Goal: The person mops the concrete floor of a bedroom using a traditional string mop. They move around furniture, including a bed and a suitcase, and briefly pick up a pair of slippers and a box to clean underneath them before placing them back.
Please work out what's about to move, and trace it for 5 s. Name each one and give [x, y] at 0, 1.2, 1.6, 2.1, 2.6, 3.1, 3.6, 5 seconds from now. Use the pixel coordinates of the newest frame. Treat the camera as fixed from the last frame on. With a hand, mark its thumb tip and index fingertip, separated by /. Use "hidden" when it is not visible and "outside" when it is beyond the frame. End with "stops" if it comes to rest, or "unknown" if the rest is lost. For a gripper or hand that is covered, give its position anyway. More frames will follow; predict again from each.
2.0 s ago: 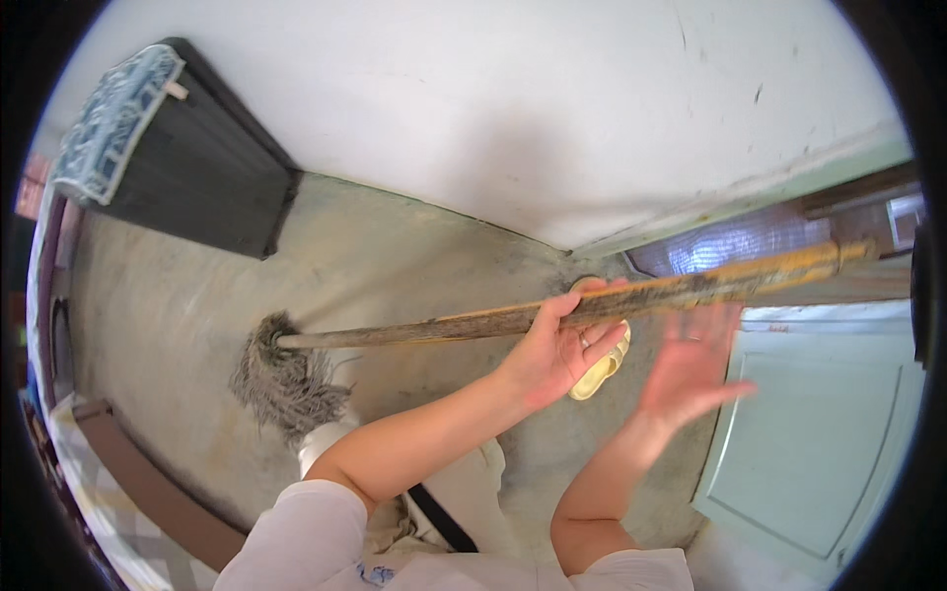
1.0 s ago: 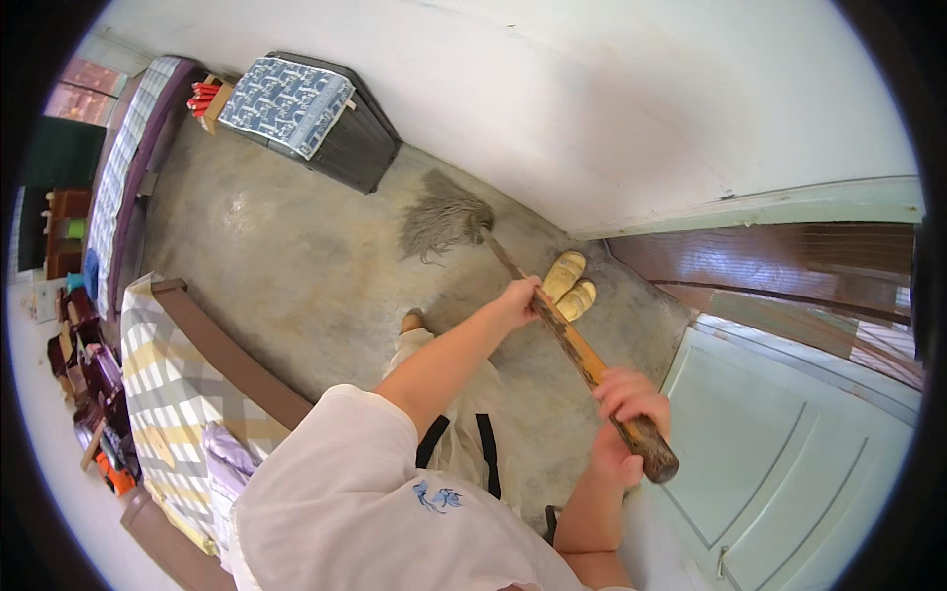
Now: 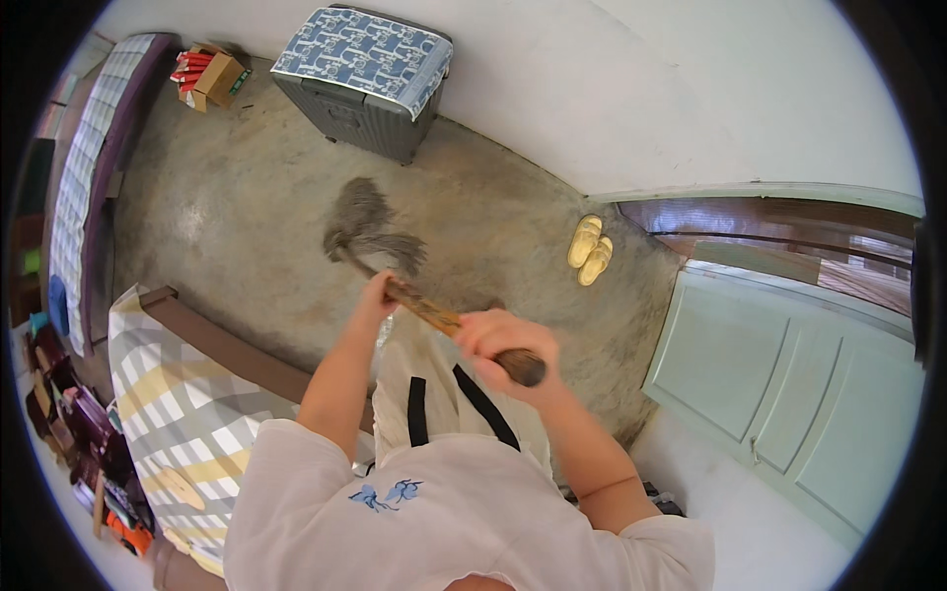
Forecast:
string mop with wooden handle: [394, 290] [606, 377] [532, 351] [291, 269] [264, 205] [273, 139] stops
grey suitcase with blue patterned cloth cover: [363, 92] [363, 92] [363, 92] [363, 92] [363, 92] [373, 89] [376, 97] [533, 225]
left hand: [390, 270]/[392, 275] [596, 363]/[594, 371] [562, 359]/[553, 364] [329, 266]/[337, 272] [273, 192]/[278, 189] [273, 129]/[273, 130] [272, 135]/[274, 134] [272, 137]/[273, 140]
right hand: [480, 358]/[488, 359] [644, 503]/[631, 485] [665, 498]/[646, 489] [428, 329]/[407, 332] [308, 112]/[292, 113] [353, 83]/[339, 64] [362, 78]/[344, 66] [563, 257]/[565, 243]

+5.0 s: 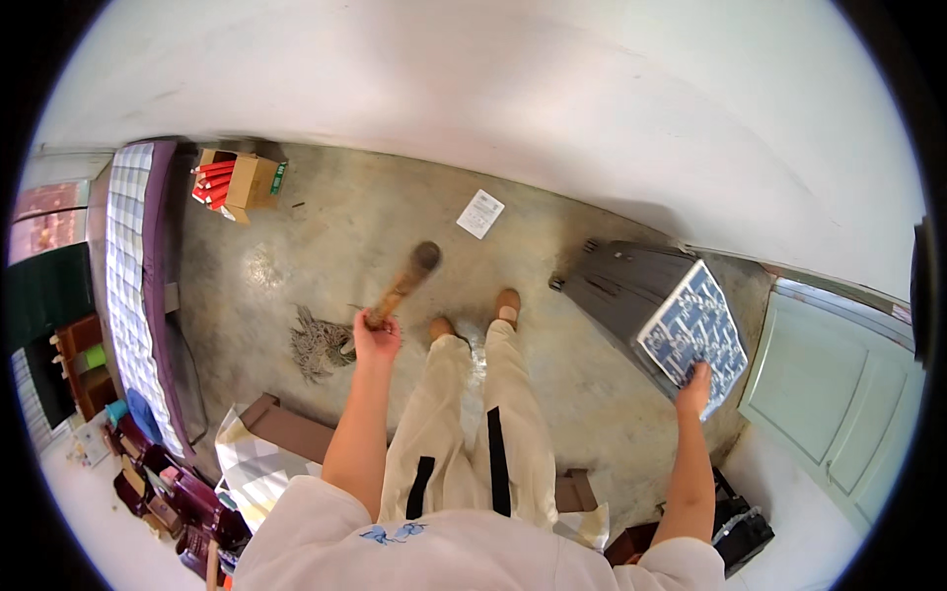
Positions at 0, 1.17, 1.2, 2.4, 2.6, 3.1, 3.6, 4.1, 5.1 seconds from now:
string mop with wooden handle: [373, 321] [357, 230] [359, 229] [366, 376] [387, 375] [404, 365] [410, 348] [412, 339] [593, 311]
grey suitcase with blue patterned cloth cover: [654, 315] [656, 311] [656, 311] [656, 311] [656, 311] [669, 327] [679, 329] stops
white printed paper slip: [479, 213] [469, 216] [470, 216] [702, 354] [705, 348] stops
left hand: [366, 309]/[370, 314] [352, 238]/[359, 218] [354, 237]/[362, 218] [353, 356]/[355, 363] [384, 351]/[384, 358] [406, 344]/[408, 350] [418, 331]/[423, 336] [407, 323]/[411, 329] [563, 274]/[569, 283]
right hand: [695, 380]/[697, 366] [480, 218]/[477, 213] [482, 221]/[480, 215] [708, 328]/[705, 316] [711, 324]/[712, 313] [649, 364]/[645, 370] [616, 413]/[616, 417] [567, 354]/[585, 292] [772, 452]/[756, 445]

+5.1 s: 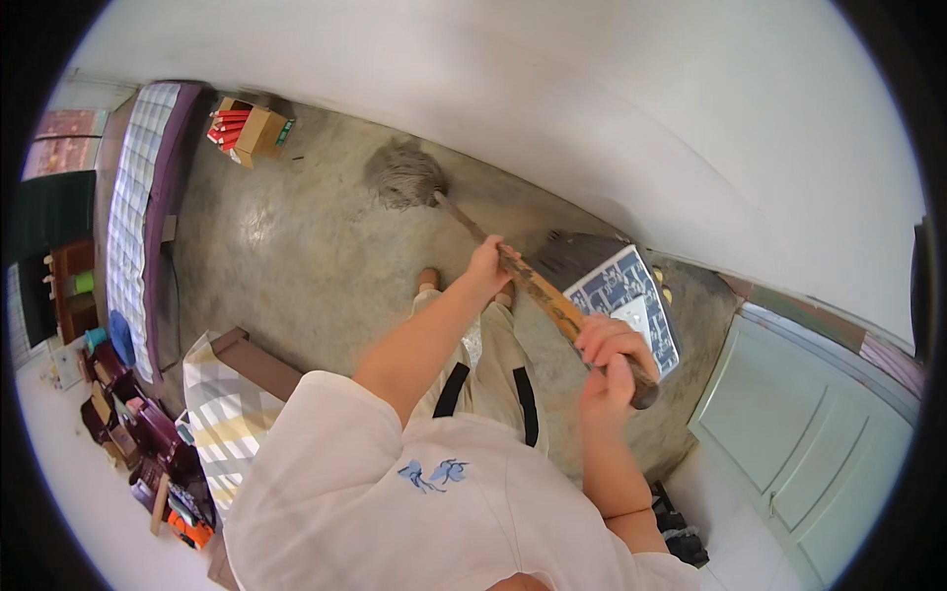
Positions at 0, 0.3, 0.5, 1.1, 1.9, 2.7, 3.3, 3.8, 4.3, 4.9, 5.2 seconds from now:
string mop with wooden handle: [496, 248] [553, 279] [512, 287] [325, 190] [439, 306] [403, 269] [423, 251] [448, 279] [269, 264] [228, 268] [269, 235]
left hand: [498, 235]/[503, 244] [561, 266]/[561, 274] [535, 272]/[534, 284] [298, 251]/[306, 245] [421, 224]/[447, 214] [399, 170]/[404, 177] [397, 191]/[399, 175] [515, 276]/[515, 285] [335, 262]/[338, 268] [257, 266]/[264, 270] [296, 231]/[303, 236]
right hand: [609, 360]/[599, 356] [595, 452]/[597, 422] [463, 415]/[465, 420] [318, 267]/[300, 246] [433, 347]/[423, 296] [411, 281]/[393, 249] [422, 318]/[421, 312] [367, 479]/[378, 491] [194, 355]/[196, 356] [215, 258]/[214, 263] [279, 220]/[272, 224]

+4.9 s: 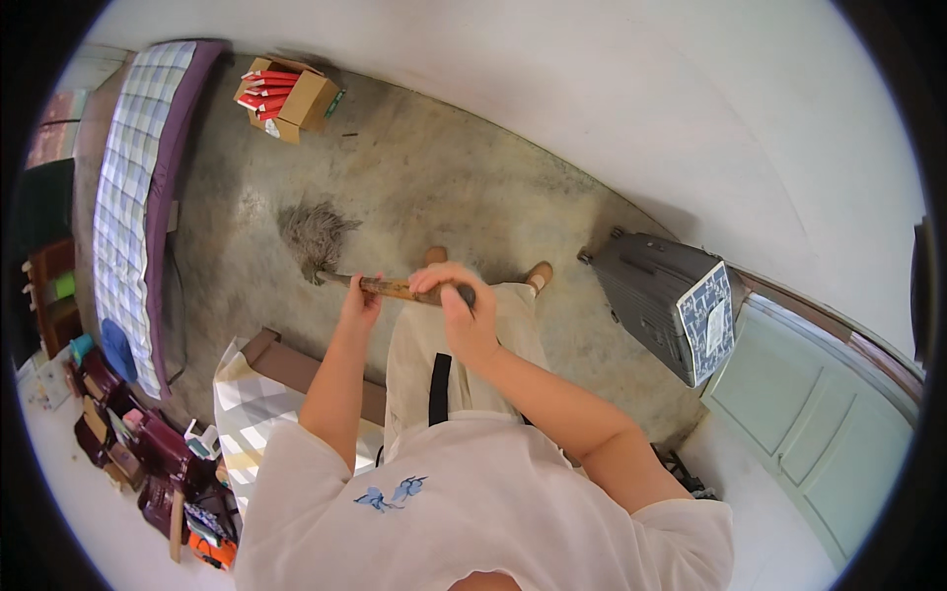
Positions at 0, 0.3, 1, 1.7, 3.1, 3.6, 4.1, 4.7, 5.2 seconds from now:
string mop with wooden handle: [363, 284] [449, 245] [698, 286] [460, 231] [664, 284] [644, 317] [432, 303] [561, 307] [638, 257]
left hand: [358, 272]/[369, 276] [425, 231]/[435, 237] [676, 278]/[678, 291] [478, 212]/[476, 219] [647, 272]/[645, 278] [644, 303]/[640, 309] [426, 276]/[429, 281] [519, 271]/[521, 274] [642, 246]/[644, 251]
right hand: [446, 290]/[433, 295] [582, 251]/[567, 254] [780, 387]/[766, 372] [423, 391]/[437, 364] [782, 370]/[765, 369] [776, 403]/[759, 399] [559, 307]/[535, 315] [682, 330]/[669, 341] [738, 306]/[739, 290]

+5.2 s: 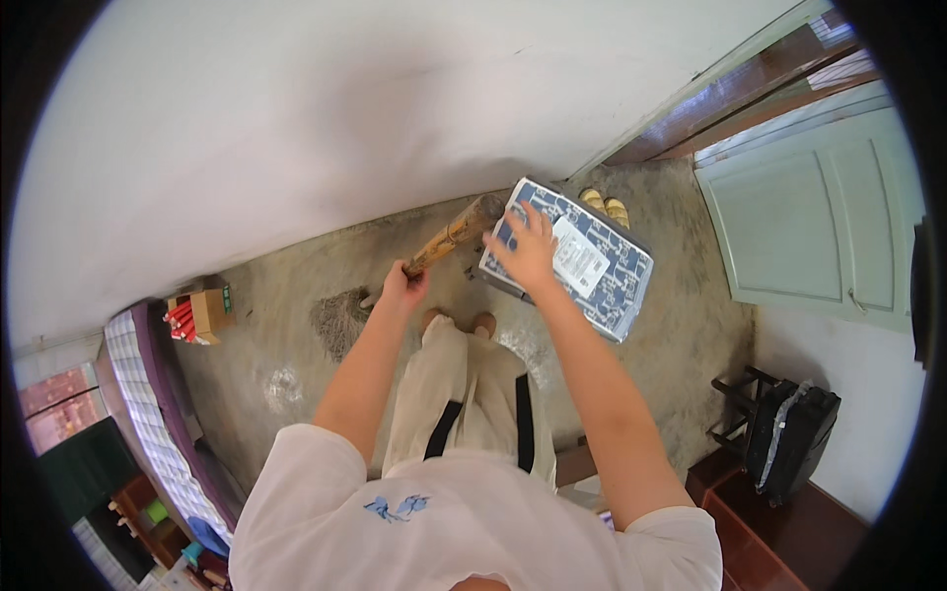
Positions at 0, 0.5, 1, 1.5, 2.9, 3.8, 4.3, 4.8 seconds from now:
string mop with wooden handle: [408, 272] [412, 266] [409, 268] [397, 279] [492, 267] [266, 376] [303, 293] [478, 267]
grey suitcase with blue patterned cloth cover: [568, 257] [560, 277] [587, 313] [589, 312] [579, 310] stops
left hand: [404, 259]/[411, 260] [409, 254]/[415, 256] [406, 258]/[408, 261] [392, 268]/[399, 271] [532, 272]/[535, 283] [286, 376]/[290, 378] [328, 291]/[337, 293] [515, 272]/[519, 281]
right hand: [487, 239]/[495, 214] [492, 241]/[504, 209] [514, 295]/[520, 263] [496, 292]/[516, 260] [612, 316]/[584, 322] [271, 339]/[270, 351] [351, 283]/[347, 294] [525, 352]/[512, 359]

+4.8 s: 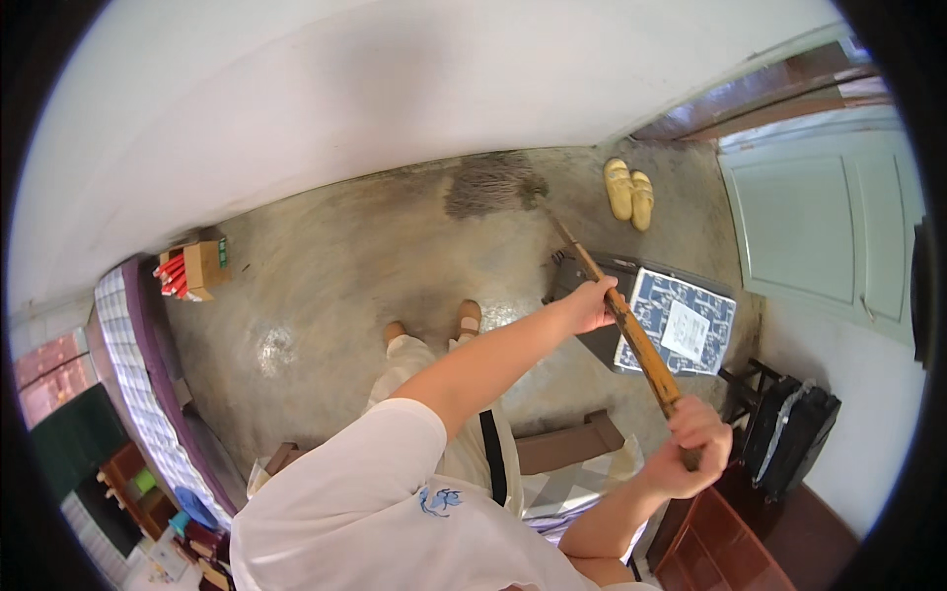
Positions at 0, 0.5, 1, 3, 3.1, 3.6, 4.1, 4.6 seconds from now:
string mop with wooden handle: [602, 282] [470, 316] [216, 384] [348, 475] [331, 472] [352, 402] [402, 376] [421, 407]
left hand: [613, 278]/[614, 288] [516, 290]/[506, 297] [266, 348]/[263, 357] [389, 418]/[394, 422] [364, 420]/[370, 423] [343, 392]/[348, 396] [394, 362]/[403, 367] [420, 391]/[420, 397]
right hand: [707, 438]/[686, 440] [359, 447]/[368, 450] [184, 488]/[184, 490] outside/[383, 584] [365, 561]/[356, 555] [370, 434]/[357, 429] [694, 340]/[710, 363] [683, 323]/[707, 342]

